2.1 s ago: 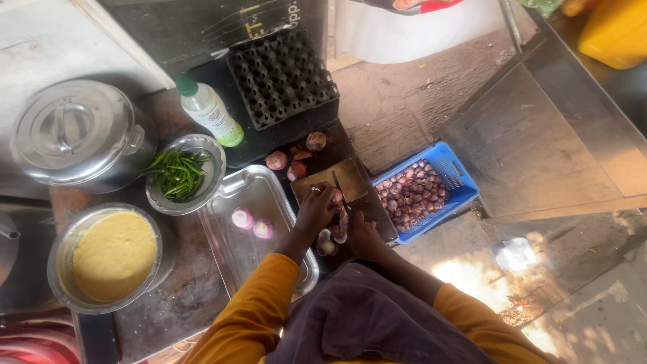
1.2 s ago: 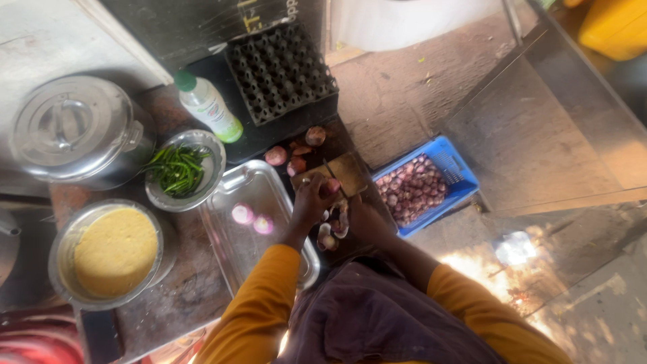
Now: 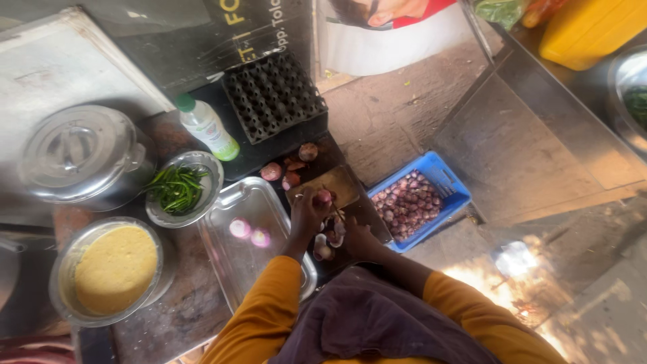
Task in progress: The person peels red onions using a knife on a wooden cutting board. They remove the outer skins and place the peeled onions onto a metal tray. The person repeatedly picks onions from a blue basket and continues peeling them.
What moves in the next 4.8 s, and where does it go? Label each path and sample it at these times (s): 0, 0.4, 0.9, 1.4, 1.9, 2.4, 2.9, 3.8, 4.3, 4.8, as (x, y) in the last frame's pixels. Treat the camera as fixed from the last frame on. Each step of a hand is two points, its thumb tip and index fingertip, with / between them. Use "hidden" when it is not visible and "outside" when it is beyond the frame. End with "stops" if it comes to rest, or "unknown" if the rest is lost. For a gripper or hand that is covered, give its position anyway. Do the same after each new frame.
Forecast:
kitchen knife: (337, 209) (340, 200) (345, 198) (352, 220) (367, 203) hidden hidden (333, 205) (336, 202) (340, 200)
red onion with dark core: (322, 198) (316, 206) (318, 199) (322, 191) (325, 225) (323, 233) stops
large red onion: (308, 152) (308, 152) (308, 152) (308, 152) (308, 152) (308, 152) (306, 152) (322, 205) (318, 207) (321, 197)
left hand: (333, 200)/(320, 190) (324, 210)/(320, 189) (327, 210)/(314, 189) (333, 206)/(316, 179) (337, 239)/(327, 216) (310, 229)/(311, 217) (323, 154)/(314, 139) (330, 217)/(321, 198) (325, 220)/(314, 194) (325, 201)/(321, 190)
right hand: (334, 231)/(339, 209) (346, 223)/(354, 217) (349, 228)/(358, 221) (351, 238)/(360, 224) (368, 228)/(372, 209) (372, 245)/(375, 234) (385, 253)/(392, 246) (345, 229)/(354, 228) (348, 235)/(354, 227) (347, 226)/(354, 222)

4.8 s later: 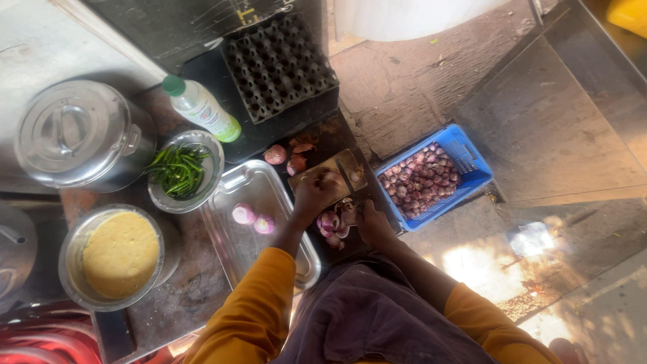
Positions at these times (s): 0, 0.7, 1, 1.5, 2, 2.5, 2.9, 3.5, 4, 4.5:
kitchen knife: (349, 183) (333, 180) (335, 187) (352, 186) (353, 169) (354, 170) (351, 171) (332, 174) (336, 178) (337, 179)
left hand: (333, 185)/(329, 172) (335, 193)/(323, 179) (333, 196)/(322, 178) (340, 199)/(328, 176) (340, 196)/(332, 176) (317, 181)/(321, 173) (328, 180)/(344, 176) (338, 193)/(330, 166) (337, 195)/(330, 174) (337, 194)/(329, 172)
right hand: (355, 212)/(363, 207) (343, 205)/(351, 201) (341, 221)/(353, 210) (354, 216)/(361, 209) (343, 193)/(344, 181) (354, 198)/(358, 200) (347, 199)/(350, 191) (348, 194)/(355, 187) (350, 203)/(357, 195) (350, 204)/(356, 190)

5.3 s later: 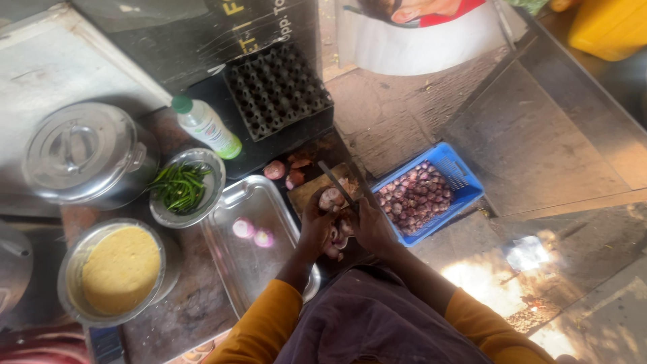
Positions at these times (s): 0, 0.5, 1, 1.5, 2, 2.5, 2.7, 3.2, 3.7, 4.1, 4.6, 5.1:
kitchen knife: (340, 188) (350, 174) (334, 186) (324, 193) (324, 196) (331, 189) (334, 189) (327, 193) (329, 191) (330, 191) (345, 184) (330, 192)
left hand: (338, 205)/(333, 188) (332, 209)/(331, 188) (324, 207)/(337, 191) (332, 203)/(330, 193) (319, 200)/(328, 204) (325, 208)/(332, 199) (328, 212)/(328, 197) (323, 206)/(333, 201) (325, 211)/(329, 197) (325, 210)/(326, 197) (334, 205)/(319, 194) (339, 211)/(320, 197)
right hand: (350, 210)/(358, 203) (355, 201)/(360, 194) (344, 213)/(351, 207) (338, 217)/(347, 214) (339, 222)/(347, 219) (344, 214)/(350, 214) (343, 214)/(351, 211) (341, 219)/(346, 220) (342, 216)/(349, 213) (346, 216)/(352, 214) (352, 213)/(355, 210) (346, 218)/(352, 214)

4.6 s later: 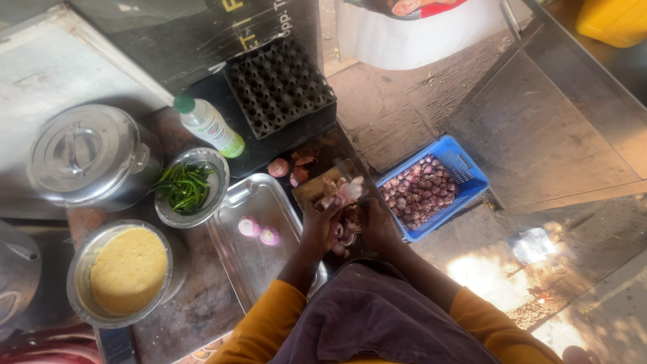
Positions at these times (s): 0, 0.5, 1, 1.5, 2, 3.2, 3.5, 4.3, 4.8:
kitchen knife: (349, 180) (335, 189) (339, 186) (335, 188) (343, 185) (349, 187) (339, 195) (342, 194) (347, 183)
left hand: (338, 202)/(323, 191) (344, 207)/(324, 194) (333, 206)/(330, 194) (328, 204)/(333, 198) (334, 207)/(337, 198) (327, 213)/(317, 196) (340, 222)/(318, 197) (345, 221)/(321, 196) (335, 216)/(322, 200)
right hand: (357, 209)/(360, 206) (351, 215)/(357, 210) (351, 213)/(355, 211) (345, 213)/(353, 210) (350, 212)/(357, 208) (354, 217)/(359, 209) (350, 219)/(356, 215) (356, 218)/(358, 217) (347, 215)/(347, 215)

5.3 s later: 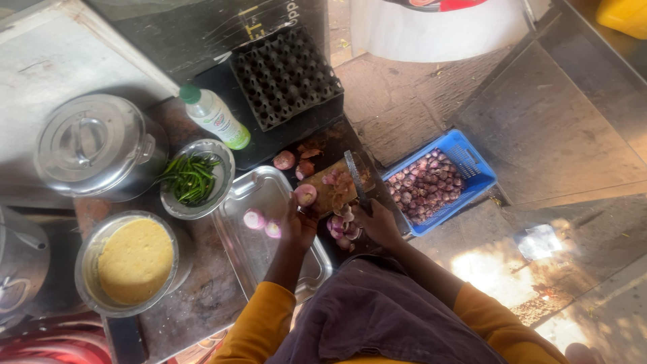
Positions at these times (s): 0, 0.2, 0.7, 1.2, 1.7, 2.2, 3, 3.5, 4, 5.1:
kitchen knife: (357, 181) (348, 183) (328, 192) (331, 196) (348, 199) (319, 187) (356, 179) (340, 189) (341, 198) (339, 175)
large red onion: (305, 194) (317, 199) (321, 198) (322, 196) (272, 196) (276, 198) (282, 202) stops
small red onion: (304, 170) (304, 170) (304, 170) (304, 170) (304, 170) (292, 172) (329, 190) (329, 196) (329, 196) (327, 185)
left hand: (291, 193)/(305, 191) (320, 202)/(318, 191) (330, 204)/(318, 188) (333, 207)/(319, 188) (288, 192)/(269, 180) (295, 173)/(293, 155) (342, 204)/(329, 180) (341, 207)/(329, 187) (341, 206)/(328, 188) (337, 193)/(323, 168)
right hand: (354, 209)/(361, 212) (353, 209)/(358, 211) (337, 211)/(345, 210) (343, 217)/(349, 209) (360, 219)/(367, 215) (331, 204)/(331, 201) (361, 207)/(366, 203) (350, 213)/(357, 207) (351, 219)/(362, 210) (346, 203)/(355, 201)

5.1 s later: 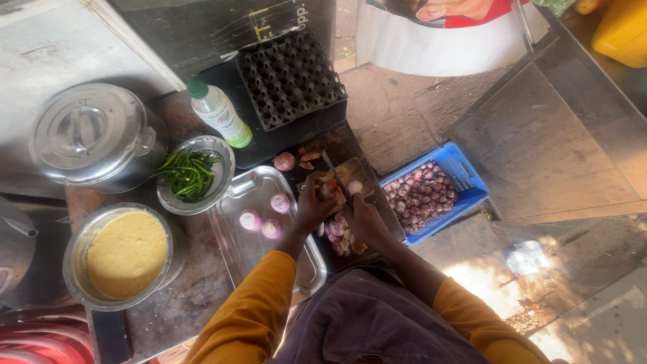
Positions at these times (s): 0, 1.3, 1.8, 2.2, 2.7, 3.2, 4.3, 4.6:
kitchen knife: (338, 180) (337, 185) (336, 186) (344, 208) (352, 202) (340, 190) (345, 186) (336, 193)
small red onion: (327, 188) (330, 195) (331, 197) (328, 198) (315, 191) (336, 202) (339, 206) (335, 208)
left hand: (334, 197)/(322, 172) (341, 205)/(328, 186) (340, 206)/(331, 187) (331, 206)/(330, 188) (314, 193)/(310, 179) (326, 196)/(341, 197) (334, 204)/(344, 201) (337, 206)/(342, 202)
right hand: (343, 208)/(352, 206) (342, 212)/(352, 204) (342, 213)/(352, 209) (351, 227)/(357, 222) (357, 227)/(363, 219) (346, 221)/(353, 214) (352, 211)/(357, 209) (348, 221)/(353, 214)

